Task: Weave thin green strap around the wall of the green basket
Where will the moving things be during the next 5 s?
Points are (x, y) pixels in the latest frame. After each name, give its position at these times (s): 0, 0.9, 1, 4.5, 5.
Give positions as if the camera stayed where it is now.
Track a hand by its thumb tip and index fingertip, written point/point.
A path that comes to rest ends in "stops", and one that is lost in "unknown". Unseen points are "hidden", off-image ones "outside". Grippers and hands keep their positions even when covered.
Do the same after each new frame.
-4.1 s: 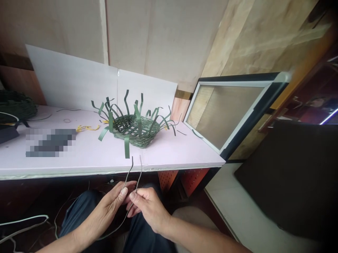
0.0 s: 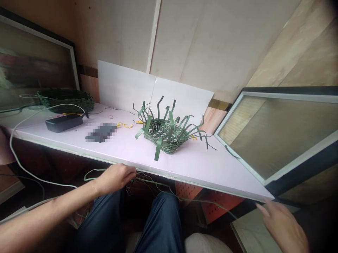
green woven basket: (165, 135) (165, 135) (165, 135) (174, 129) (170, 129)
thin green strap: (145, 179) (155, 184) (156, 188) (181, 184) (186, 158)
left hand: (137, 174)/(131, 181) (140, 172)/(135, 180) (143, 176)/(137, 185) (152, 138)/(152, 134) (156, 139)/(158, 137)

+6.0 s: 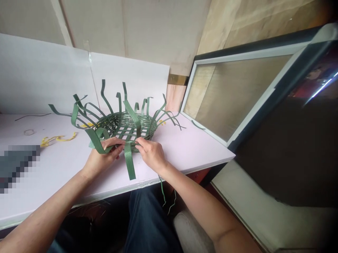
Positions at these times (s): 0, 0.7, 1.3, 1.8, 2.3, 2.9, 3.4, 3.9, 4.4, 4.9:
thin green strap: (162, 187) (162, 191) (162, 191) (170, 184) (170, 183) (169, 179) (161, 172) (140, 176) (157, 180) (161, 177)
left hand: (124, 146)/(126, 146) (123, 147)/(123, 146) (124, 146)/(123, 149) (126, 147)/(125, 147) (130, 146)/(127, 143) stops
right hand: (136, 146)/(135, 145) (135, 148)/(138, 150) (135, 148)/(137, 150) (139, 137)/(135, 141) (138, 136)/(134, 141) (133, 138)/(133, 141) (146, 131)/(148, 142) (146, 170)/(148, 175) (142, 158)/(144, 164) (137, 140)/(139, 145)

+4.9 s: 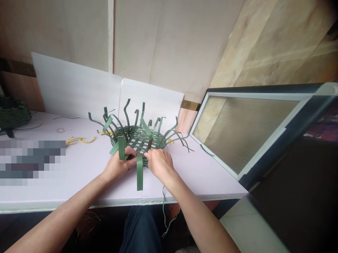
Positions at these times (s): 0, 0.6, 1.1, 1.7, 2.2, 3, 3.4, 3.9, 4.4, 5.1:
thin green strap: (164, 197) (166, 192) (164, 198) (168, 203) (165, 201) (150, 197) (143, 201) (158, 212) (156, 212) (156, 201)
left hand: (140, 158)/(138, 160) (140, 157)/(141, 155) (140, 160)/(140, 157) (140, 158)/(139, 158) (130, 158)/(130, 158) (129, 160)/(130, 161) (127, 160)/(128, 162) stops
right hand: (147, 154)/(148, 159) (146, 155)/(151, 164) (153, 153)/(153, 157) (150, 154)/(145, 156) (148, 159)/(142, 159) (141, 158)/(135, 157) (133, 162)/(130, 162) (132, 163)/(130, 163) (132, 160)/(131, 162) (136, 161)/(133, 163)

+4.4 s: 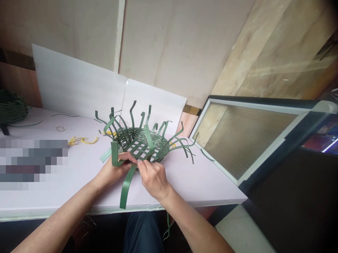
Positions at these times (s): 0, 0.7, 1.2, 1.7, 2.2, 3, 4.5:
thin green strap: (168, 219) (166, 208) (163, 200) (163, 199) (168, 221) (175, 225) (175, 228)
left hand: (134, 164)/(136, 165) (133, 164)/(136, 165) (133, 163)/(137, 164) (135, 165)/(138, 164) (135, 162)/(137, 163) (140, 167)/(139, 162) (141, 165)/(139, 163)
right hand: (141, 164)/(139, 166) (144, 165)/(141, 167) (142, 164)/(141, 163) (138, 165)/(140, 163) (137, 174)/(147, 171) (145, 167)/(143, 171) (149, 166)/(146, 170)

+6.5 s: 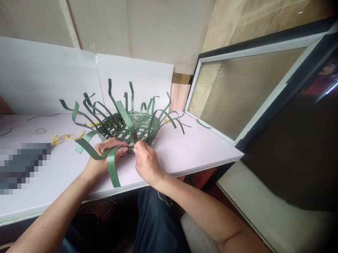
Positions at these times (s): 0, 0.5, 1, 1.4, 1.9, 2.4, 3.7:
thin green strap: (161, 196) (161, 195) (159, 192) (152, 191) (154, 189) (156, 190) (170, 196)
left hand: (127, 149)/(128, 146) (127, 148)/(128, 147) (128, 150)/(129, 146) (124, 151)/(126, 139) (116, 167)/(120, 154) (123, 145)/(120, 141) (127, 150)/(126, 149)
right hand: (138, 151)/(134, 154) (138, 147)/(135, 152) (134, 148)/(134, 152) (133, 146)/(137, 153) (133, 145)/(137, 152) (133, 146)/(135, 152) (144, 156)/(143, 157)

